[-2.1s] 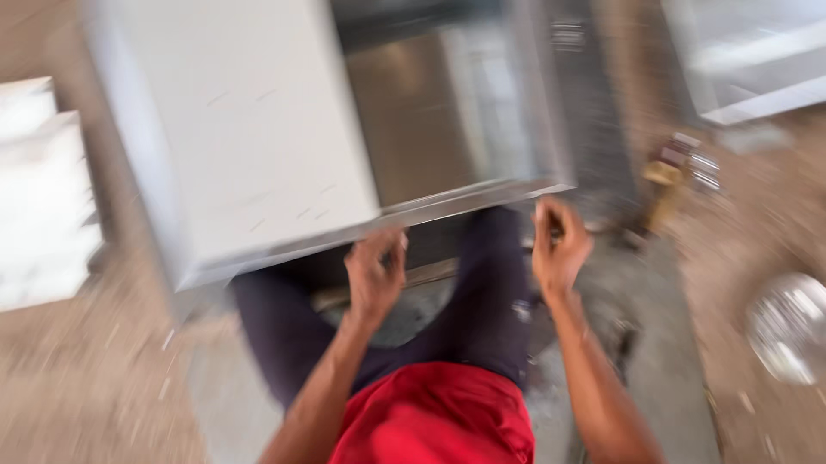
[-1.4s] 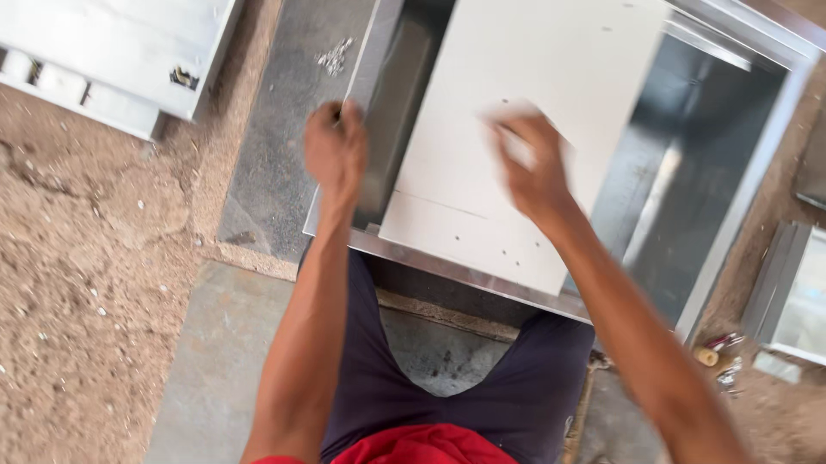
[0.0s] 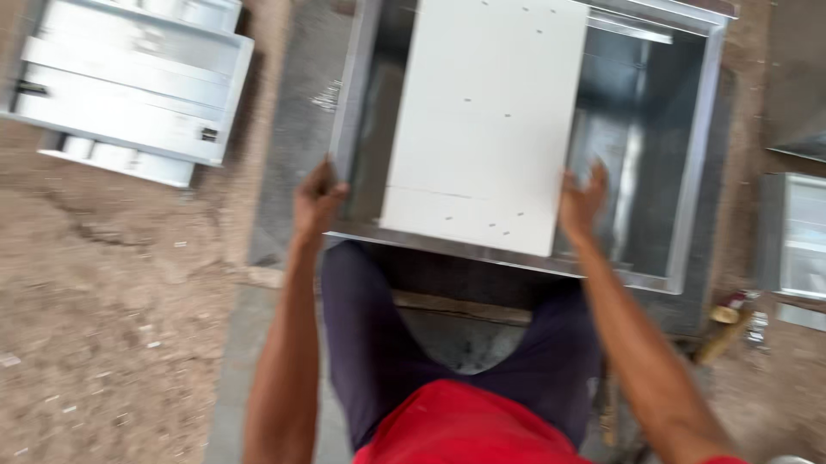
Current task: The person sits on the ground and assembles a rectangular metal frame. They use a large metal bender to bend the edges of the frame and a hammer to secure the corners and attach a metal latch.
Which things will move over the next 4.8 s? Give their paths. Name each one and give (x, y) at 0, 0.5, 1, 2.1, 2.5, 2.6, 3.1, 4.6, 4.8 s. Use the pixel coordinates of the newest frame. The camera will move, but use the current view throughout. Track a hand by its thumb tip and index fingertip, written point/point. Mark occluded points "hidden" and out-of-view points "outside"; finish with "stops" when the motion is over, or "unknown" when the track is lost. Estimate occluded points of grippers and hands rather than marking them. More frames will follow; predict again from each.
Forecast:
white panel with drilled holes: (484, 122) (448, 107) (466, 112) stops
steel door panel with bolt latch: hidden hidden hidden outside outside (748, 241) (580, 135) (605, 192) (598, 180)
hammer with thick bamboo handle: (720, 342) (720, 342) (720, 342) (720, 342) (720, 342) (720, 342) (720, 342) (720, 342) (684, 379)
left hand: (351, 169)/(342, 155) (344, 181)/(324, 146) (633, 317)/(640, 269) (770, 300)/(726, 214) (739, 357)/(733, 318) (659, 291)/(646, 264) (533, 154)/(491, 126) (508, 241)/(506, 232) (526, 202)/(510, 201)
right hand: (545, 154)/(545, 154) (499, 175)/(518, 171) (775, 284)/(804, 274) outside outside (824, 334)/(816, 330) (655, 195)/(660, 196) (691, 375)/(690, 357) (671, 389)/(678, 371)

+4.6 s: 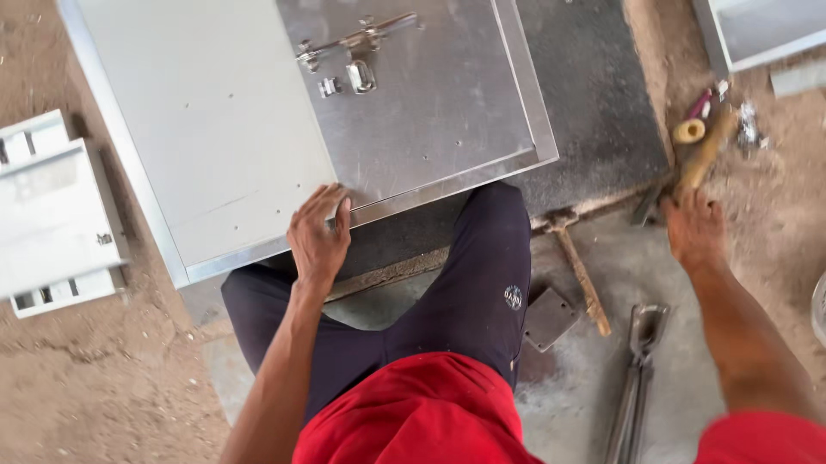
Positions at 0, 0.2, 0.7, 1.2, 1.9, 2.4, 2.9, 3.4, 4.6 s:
steel door panel with bolt latch: (413, 90) (406, 80) (400, 79) (286, 84) (385, 75) (399, 69) (401, 67) (397, 35) (397, 35)
small hammer with thin wooden handle: (578, 273) (578, 273) (578, 273) (578, 273) (578, 273) (578, 273) (573, 253) (645, 158) outside
hammer with thick bamboo handle: (697, 165) (656, 228) (604, 310) (506, 255) (591, 317) (616, 296) (605, 290) stops
left hand: (345, 201)/(343, 192) (344, 151)/(331, 158) (343, 64)/(333, 84) (235, 115)/(215, 122) (334, 87)/(292, 80) (343, 85)/(299, 73) (349, 78)/(295, 40) (408, 55)/(399, 27) (422, 40)/outside
right hand: (675, 216)/(668, 195) (652, 244)/(655, 219) (623, 292)/(610, 285) (485, 270)/(515, 223) (574, 321)/(606, 292) (601, 299)/(622, 278) (573, 269)/(584, 269) (633, 204)/(636, 185) (514, 36)/(540, 35)

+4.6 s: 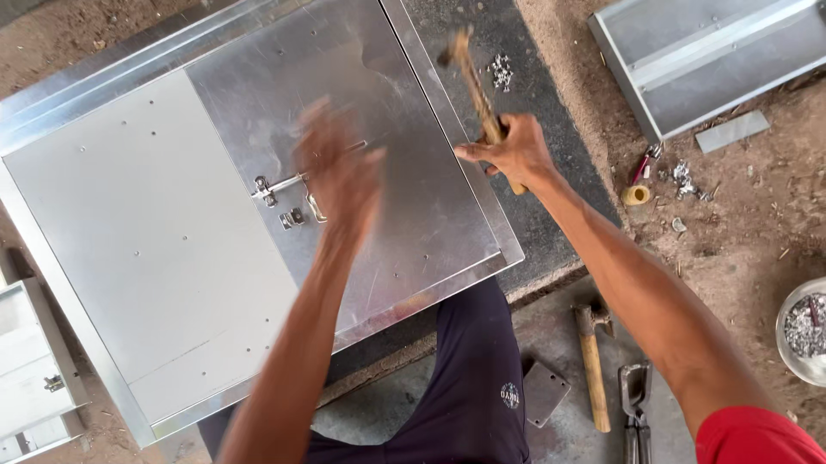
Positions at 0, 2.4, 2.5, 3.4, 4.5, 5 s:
small hammer with thin wooden handle: (484, 110) hidden outside (542, 381) (543, 404) (543, 404)
left hand: (374, 156)/(340, 121) (56, 220)/(66, 214) (35, 218)/(0, 201) (351, 269)/(310, 239) (515, 297)/(501, 295) (532, 296)/(518, 295)

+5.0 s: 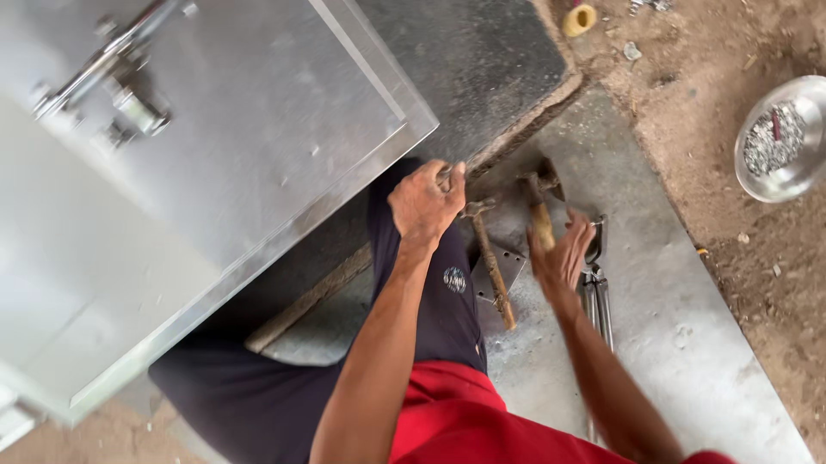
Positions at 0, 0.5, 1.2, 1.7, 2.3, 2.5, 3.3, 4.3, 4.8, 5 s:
steel door panel with bolt latch: (219, 116) (219, 116) (219, 116) (219, 116) (219, 116) (219, 116) (167, 32) outside stops
large rectangular sheet-metal box frame: (161, 168) (161, 168) (161, 168) (161, 168) (161, 168) (161, 168) (161, 168) (161, 168) (73, 114) (24, 84)
hammer with thick bamboo handle: (542, 222) (542, 224) (447, 219) (578, 212) (541, 260) (552, 272) stops
left hand: (461, 167)/(449, 170) (326, 226)/(285, 190) (319, 220)/(305, 177) (312, 212)/(298, 177) (230, 196)/(153, 166) (199, 229)/(156, 208) (160, 86)/(125, 82) outside unknown
right hand: (526, 222)/(569, 204) (523, 225)/(528, 225) (414, 267)/(433, 197) (546, 230)/(575, 181) (519, 266)/(531, 245) (478, 237)/(478, 210) (400, 64)/(414, 43) (90, 181)/(59, 122) unknown

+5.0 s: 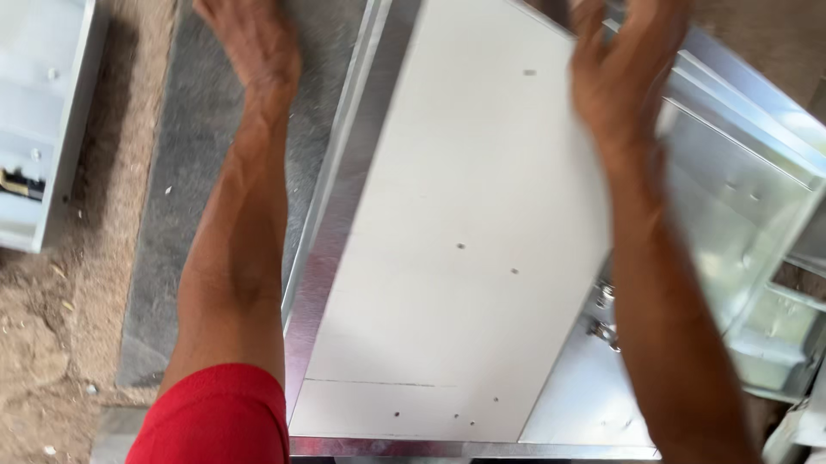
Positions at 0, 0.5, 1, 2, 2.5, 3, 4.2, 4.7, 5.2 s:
large rectangular sheet-metal box frame: (581, 264) (563, 269) (563, 269) (609, 251) (647, 257) (557, 263) stops
small hammer with thin wooden handle: outside outside outside hidden hidden hidden (708, 356) (629, 463) outside
dark flat metal bar: (278, 189) (260, 256) outside (706, 208) (712, 202) hidden hidden hidden hidden
right hand: (588, 8)/outside (538, 289)/(572, 240) (810, 381)/(810, 352) (655, 191)/(677, 193) (657, 188)/(686, 192) (720, 298)/(725, 287) (679, 389)/(707, 337) unknown

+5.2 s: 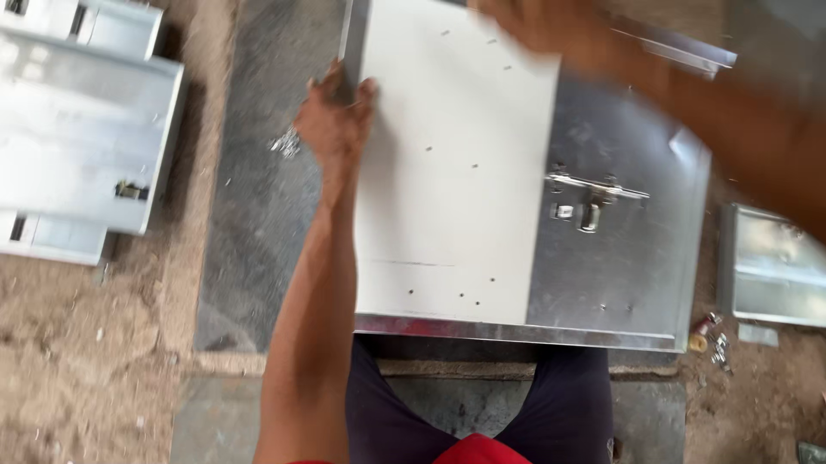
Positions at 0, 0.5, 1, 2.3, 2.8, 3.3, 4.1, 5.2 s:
small hammer with thin wooden handle: (630, 395) outside outside outside stops
pink marker pen: (705, 326) (705, 326) (705, 326) hidden hidden hidden (647, 334) (582, 178)
small shiny latch keeper: hidden hidden hidden hidden (643, 380) (609, 378) (470, 261) (531, 180)
left hand: (371, 80)/(339, 63) (508, 163)/(493, 123) (560, 333)/(550, 285) (636, 408)/(627, 369) (649, 406)/(624, 354) (607, 383)/(616, 362) (465, 279)/(477, 249) (522, 198)/(535, 164)
right hand: (492, 13)/outside outside outside (735, 369)/(735, 369) (718, 359)/(712, 363) (732, 336)/(734, 340) (635, 332)/(640, 324) (586, 181)/(585, 174)

